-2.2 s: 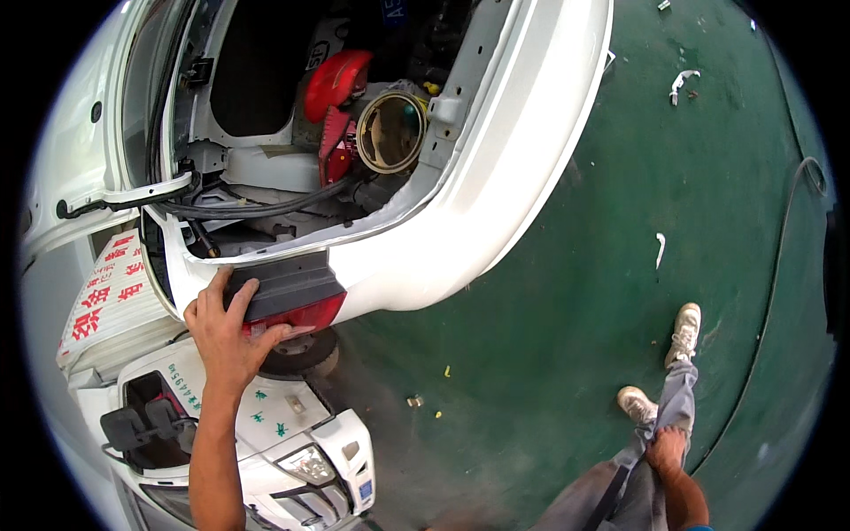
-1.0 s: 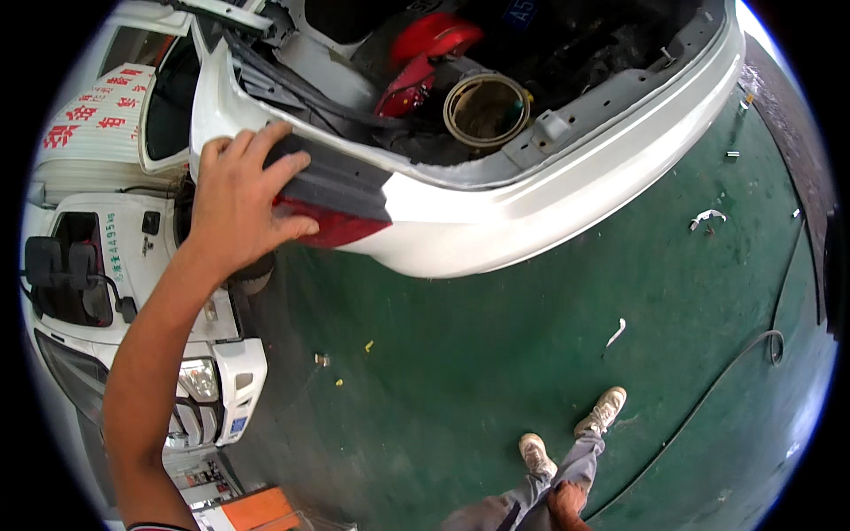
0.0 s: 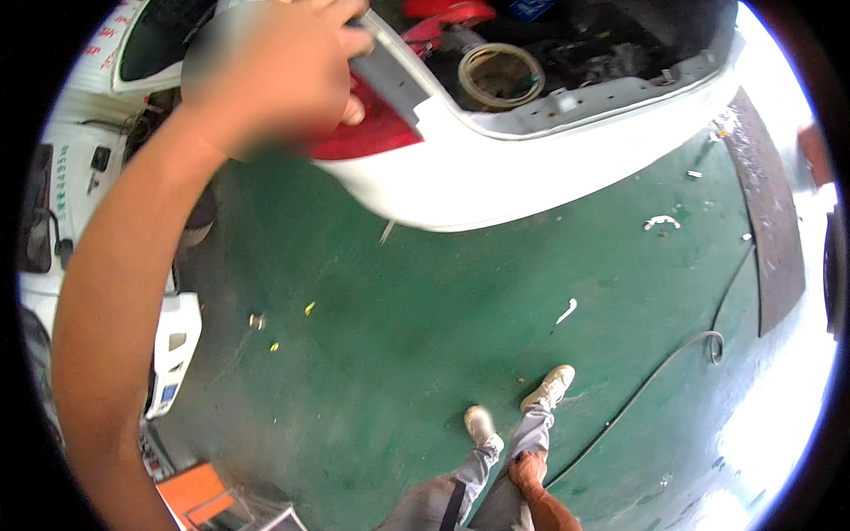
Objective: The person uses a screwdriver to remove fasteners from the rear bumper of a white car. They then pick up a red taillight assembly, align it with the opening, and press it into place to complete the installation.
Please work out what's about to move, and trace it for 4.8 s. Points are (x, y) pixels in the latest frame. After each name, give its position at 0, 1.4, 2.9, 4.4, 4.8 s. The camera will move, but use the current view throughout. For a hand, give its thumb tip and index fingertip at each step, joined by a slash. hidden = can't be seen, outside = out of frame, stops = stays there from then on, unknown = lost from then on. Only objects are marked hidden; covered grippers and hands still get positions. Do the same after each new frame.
red taillight assembly with black trim: (379, 106) (379, 106) (379, 106) (313, 111) (292, 116)
left hand: (345, 102)/(361, 42) (367, 87)/(380, 35) (413, 130)/(380, 153) (278, 118)/(290, 117) (260, 132)/(279, 133)
right hand: (512, 462)/(519, 459) (421, 173)/(451, 128) (407, 67)/(412, 38) (388, 136)/(424, 92) (386, 151)/(409, 121)

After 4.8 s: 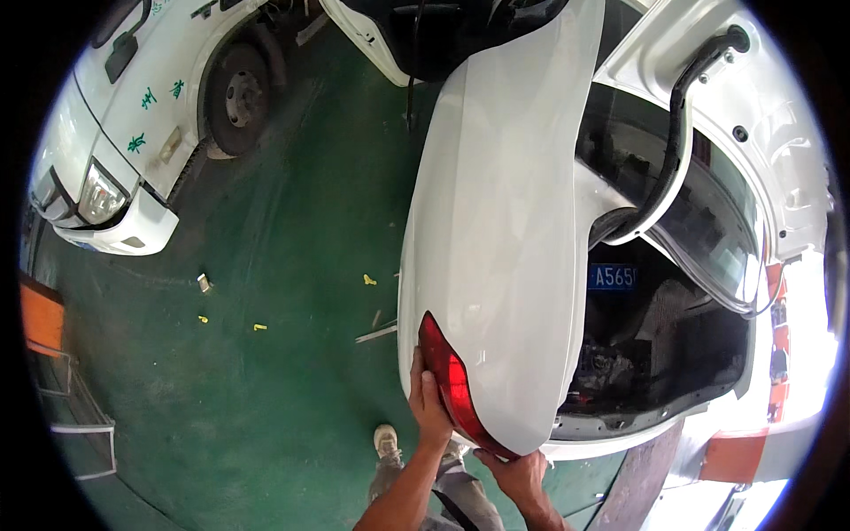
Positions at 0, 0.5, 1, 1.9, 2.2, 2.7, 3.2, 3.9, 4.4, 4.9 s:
red taillight assembly with black trim: (456, 392) (484, 428) (367, 399) (415, 402) (418, 399) (429, 398) (406, 442) (552, 510) (593, 364) (588, 352)
left hand: (428, 376)/(423, 352) (388, 332)/(405, 324) (363, 306)/(370, 305) (369, 295)/(375, 303) (376, 289)/(384, 300) (388, 285)/(399, 300) (353, 358)/(372, 374) (532, 435)/(533, 448) (580, 312)/(561, 313) (584, 318)/(567, 314)
right hand: (478, 453)/(496, 438) (463, 452)/(500, 427) (453, 491)/(461, 463) (485, 428)/(457, 442) (488, 425)/(445, 423) (488, 420)/(449, 411) (470, 464)/(442, 454) (592, 528)/(577, 503) (617, 379)/(609, 374) (613, 368)/(599, 366)

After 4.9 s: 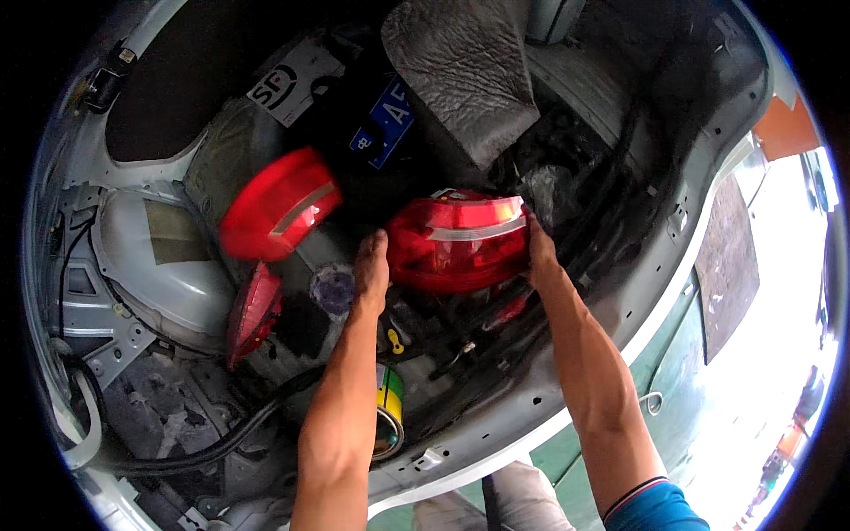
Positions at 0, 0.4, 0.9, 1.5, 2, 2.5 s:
green-handled screwdriver: hidden hidden (377, 384) (399, 471) outside outside
left hand: (381, 229)/(376, 232) (336, 339)/(337, 325) (401, 528)/(400, 520) outside (327, 530)/(311, 522) (325, 530)/(314, 523)
right hand: (532, 212)/(513, 222) (544, 230)/(539, 239) (367, 403)/(368, 374) (427, 481)/(413, 464) outside outside

